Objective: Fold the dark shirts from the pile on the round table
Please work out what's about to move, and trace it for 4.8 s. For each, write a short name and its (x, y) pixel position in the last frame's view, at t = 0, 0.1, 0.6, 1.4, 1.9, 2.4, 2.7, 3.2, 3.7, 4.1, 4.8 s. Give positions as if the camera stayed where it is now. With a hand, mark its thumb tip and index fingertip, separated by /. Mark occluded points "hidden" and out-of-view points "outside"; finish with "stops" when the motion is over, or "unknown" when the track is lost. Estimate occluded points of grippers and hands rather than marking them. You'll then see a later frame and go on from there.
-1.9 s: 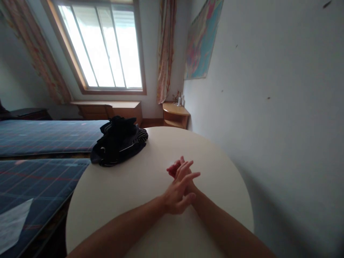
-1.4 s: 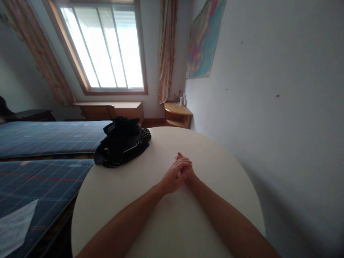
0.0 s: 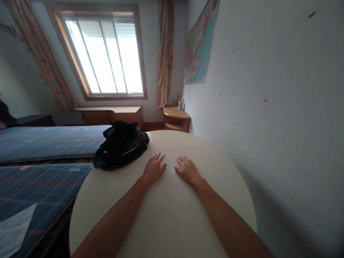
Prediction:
black T-shirt with grey sleeve stripes: (121, 133) (121, 133) (123, 131) (156, 133) (173, 166) (181, 184) (180, 182) (179, 190) (177, 195) (181, 188) (183, 181)
left hand: (165, 164)/(165, 155) (160, 156)/(159, 147) (129, 137)/(121, 127) (155, 137)/(165, 131) (165, 170)/(170, 159) (166, 182)/(171, 174) (164, 170)/(165, 165) (158, 174)/(157, 168) (155, 160)/(157, 159) (156, 160)/(156, 161) (154, 157)/(154, 156)
right hand: (175, 166)/(177, 158) (176, 166)/(177, 158) (175, 166)/(177, 158) (182, 157)/(181, 154) (182, 163)/(178, 155) (185, 158)/(187, 164) (187, 162)/(185, 165) (186, 166)/(186, 161) (178, 167)/(181, 174) (187, 154)/(185, 155) (195, 154)/(192, 153)

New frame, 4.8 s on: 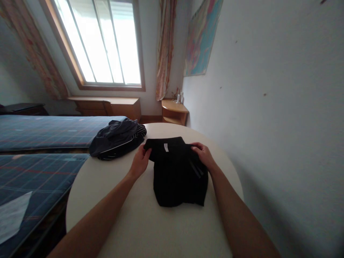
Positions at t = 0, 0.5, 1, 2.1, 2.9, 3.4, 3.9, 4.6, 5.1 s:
black T-shirt with grey sleeve stripes: (179, 172) (181, 171) (171, 192) (174, 158) (176, 155) (178, 154) (178, 154) stops
left hand: (151, 148)/(150, 148) (161, 168)/(160, 158) (145, 156)/(153, 154) (153, 149)/(154, 147) (141, 150)/(143, 149) (154, 160)/(156, 152) (158, 161)/(161, 154) (155, 150)/(153, 143) (152, 148)/(147, 140)
right hand: (192, 147)/(189, 146) (194, 147)/(194, 146) (188, 160)/(187, 159) (187, 145)/(187, 145) (197, 150)/(193, 147) (195, 148)/(196, 145) (192, 156)/(189, 150) (189, 161)/(185, 152) (189, 153)/(186, 147)

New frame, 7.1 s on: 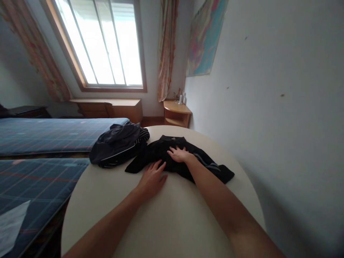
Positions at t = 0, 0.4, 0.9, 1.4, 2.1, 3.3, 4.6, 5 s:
black T-shirt with grey sleeve stripes: (175, 156) (183, 148) (184, 148) (186, 148) (185, 149) (185, 150) (183, 150) (185, 152)
left hand: (165, 175)/(166, 163) (166, 175)/(168, 165) (165, 173)/(167, 165) (165, 172)/(165, 163) (164, 173)/(165, 163) (176, 178)/(176, 168) (167, 173)/(172, 164) (171, 176)/(174, 163)
right hand: (167, 150)/(171, 146) (178, 143)/(180, 140) (194, 151)/(197, 143) (206, 160)/(205, 158) (201, 163)/(209, 152) (207, 149)/(205, 149) (202, 157)/(200, 156) (204, 152)/(204, 151)

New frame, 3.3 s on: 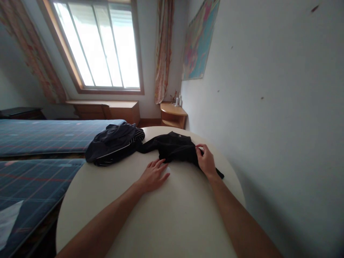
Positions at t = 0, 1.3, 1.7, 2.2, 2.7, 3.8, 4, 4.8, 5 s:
black T-shirt with grey sleeve stripes: (177, 148) (175, 148) (177, 150) (175, 151) (172, 153) (173, 153) (172, 154) (174, 156) (175, 163)
left hand: (169, 174)/(169, 165) (160, 169)/(165, 161) (163, 172)/(166, 160) (162, 171)/(165, 166) (151, 165)/(147, 166) (149, 159)/(151, 159) (145, 157)/(146, 157) (152, 166)/(151, 159) (146, 163)/(145, 164)
right hand: (196, 147)/(196, 147) (192, 154)/(191, 154) (194, 150)/(194, 148) (184, 161)/(186, 159) (186, 157)/(185, 157) (180, 164)/(181, 164) (179, 171)/(176, 162) (169, 180)/(170, 180) (159, 197)/(157, 195)

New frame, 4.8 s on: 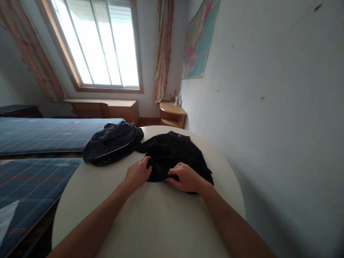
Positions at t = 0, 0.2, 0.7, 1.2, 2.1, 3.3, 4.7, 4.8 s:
black T-shirt with grey sleeve stripes: (173, 156) (173, 163) (169, 173) (169, 173) (166, 170) (168, 170) (166, 168) (166, 168)
left hand: (150, 166)/(150, 159) (145, 163)/(143, 164) (130, 167)/(129, 166) (156, 169)/(155, 158) (178, 212)/(186, 194) (175, 204)/(184, 190) (163, 180)/(162, 165) (162, 180)/(162, 165)
right hand: (168, 180)/(168, 180) (158, 197)/(155, 195) (182, 160)/(179, 155) (201, 157)/(198, 147) (192, 158)/(191, 150) (195, 154)/(198, 161) (160, 140)/(165, 136) (163, 139)/(166, 136)

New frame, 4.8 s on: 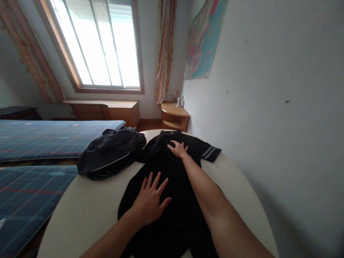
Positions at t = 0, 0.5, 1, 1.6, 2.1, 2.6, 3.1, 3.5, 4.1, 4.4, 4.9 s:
black T-shirt with grey sleeve stripes: (172, 181) (176, 188) (178, 189) (182, 189) (177, 185) (176, 183) (177, 184) (175, 197) (173, 205) (173, 203) (172, 207)
left hand: (170, 198)/(168, 179) (161, 194)/(161, 176) (166, 195)/(169, 177) (172, 202)/(175, 183) (157, 189)/(159, 176) (160, 189)/(162, 175) (162, 208)/(170, 187) (150, 231)/(162, 204) (156, 197)/(160, 180) (154, 189)/(153, 172) (152, 208)/(161, 191)
right hand: (168, 146)/(171, 142) (186, 163)/(184, 160) (201, 164)/(196, 160) (203, 173)/(200, 164) (192, 167)/(199, 160) (198, 164)/(196, 156) (198, 168)/(196, 159) (191, 183)/(190, 169) (187, 196)/(189, 178) (188, 193)/(189, 178) (186, 182)/(191, 169)

